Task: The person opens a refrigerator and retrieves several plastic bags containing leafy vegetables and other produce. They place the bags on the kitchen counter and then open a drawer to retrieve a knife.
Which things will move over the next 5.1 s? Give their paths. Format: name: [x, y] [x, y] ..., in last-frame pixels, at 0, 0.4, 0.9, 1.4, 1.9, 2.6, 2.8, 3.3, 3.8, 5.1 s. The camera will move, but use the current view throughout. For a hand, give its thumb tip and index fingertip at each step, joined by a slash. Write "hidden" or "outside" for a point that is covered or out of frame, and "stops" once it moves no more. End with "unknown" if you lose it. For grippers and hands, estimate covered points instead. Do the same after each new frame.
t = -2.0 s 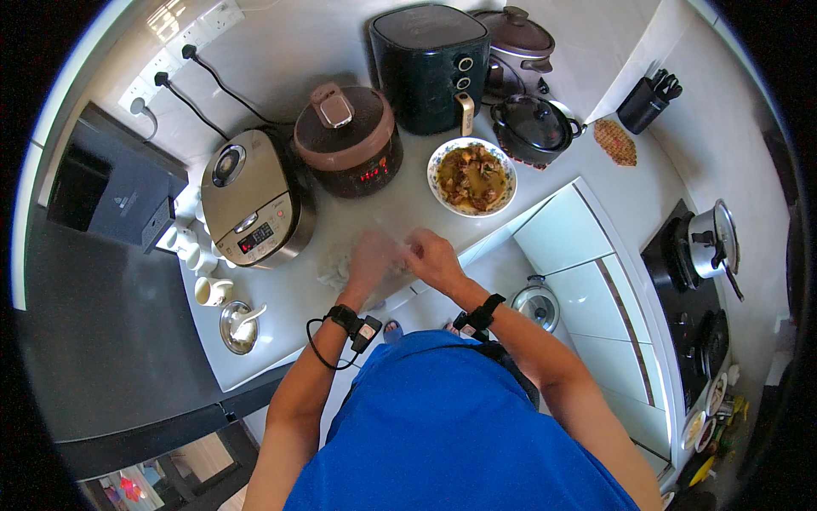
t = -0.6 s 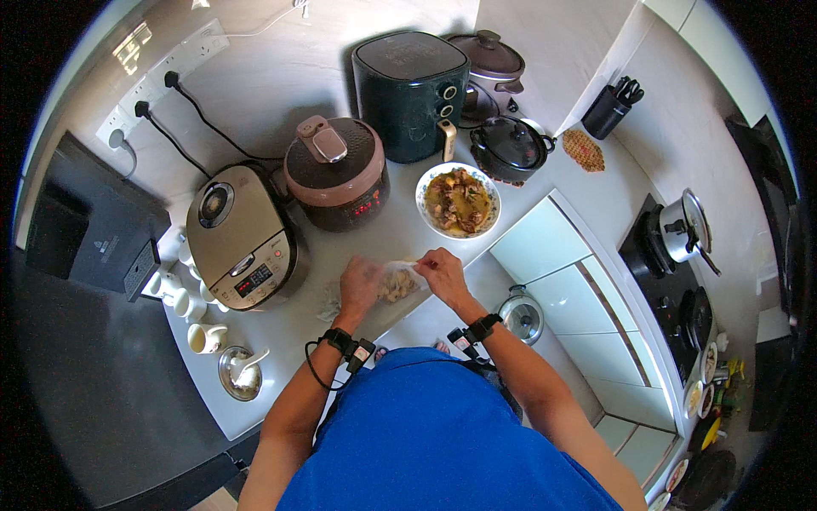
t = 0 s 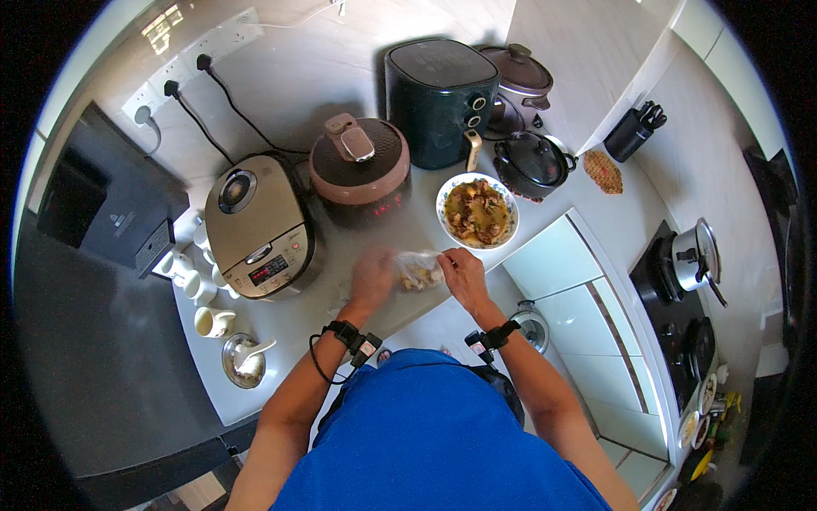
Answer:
left hand: [393, 260]/[392, 255] [407, 258]/[406, 249] [377, 252]/[376, 251] [377, 284]/[385, 279] [390, 284]/[391, 279] [420, 284]/[426, 265] [407, 287]/[403, 278] [386, 289]/[398, 256] [404, 279]/[410, 235] [384, 373]/[390, 364]
right hand: [440, 259]/[443, 256] [447, 249]/[450, 246] [462, 255]/[455, 249] [432, 283]/[419, 270] [445, 285]/[436, 257] [433, 290]/[424, 282] [445, 296]/[434, 285] [455, 289]/[445, 251] [438, 293]/[450, 243] [517, 404]/[523, 395]

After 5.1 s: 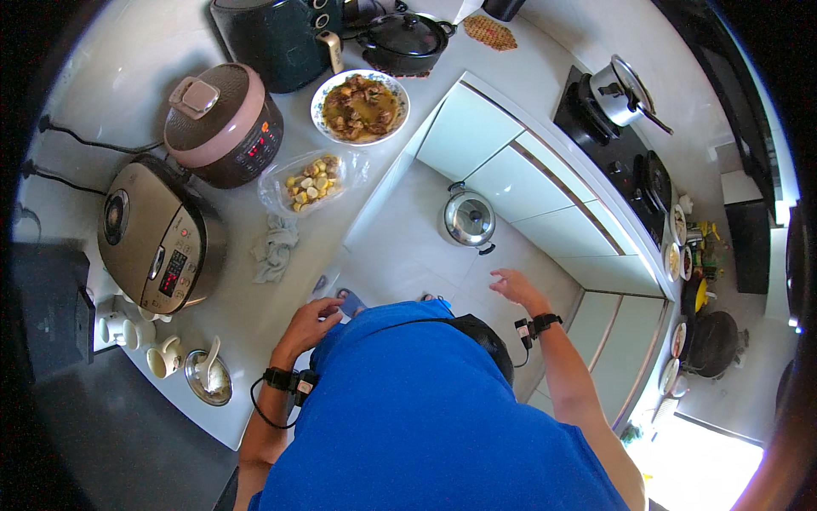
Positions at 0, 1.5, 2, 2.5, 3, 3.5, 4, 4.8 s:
cabinet door with metallic edge: hidden [379, 293] [388, 269] [386, 253] [384, 250] [388, 251] [386, 274] [376, 280]
steel pot with lid and black handles: hidden hidden hidden hidden hidden [332, 293] [366, 380] [344, 378]
left hand: [339, 315]/[341, 303] [388, 375]/[389, 365] [333, 336]/[331, 328] [305, 298]/[308, 299] [306, 284]/[306, 282] [338, 324]/[337, 319] [373, 427]/[364, 416] [354, 452]/[333, 434]
right hand: [490, 287]/[491, 276] [475, 291]/[470, 279] [441, 270]/[440, 253] [453, 260]/[447, 244] [456, 261]/[451, 244] [453, 255]/[448, 242] [433, 299]/[434, 288] [433, 277]/[419, 259]

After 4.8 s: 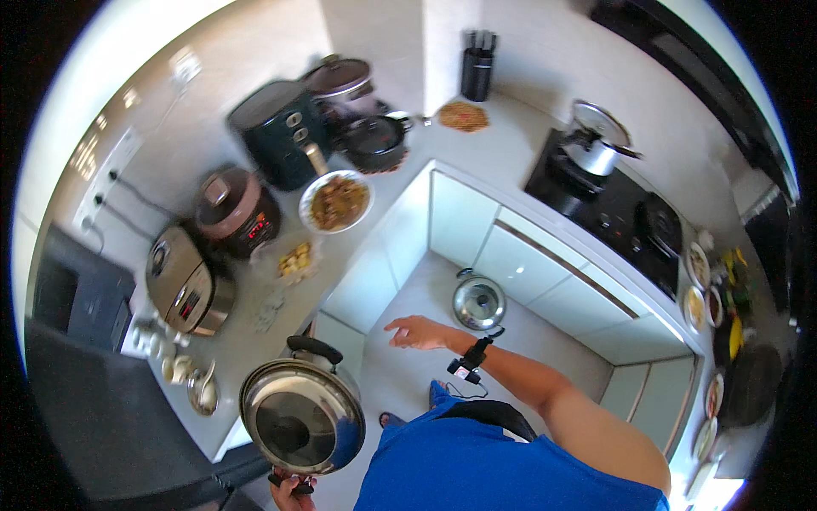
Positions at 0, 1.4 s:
steel pot with lid and black handles: [301, 416] [606, 484]
left hand: [292, 478]/[282, 460] [576, 465]/[586, 454]
right hand: [392, 344]/[386, 329] [601, 496]/[624, 486]

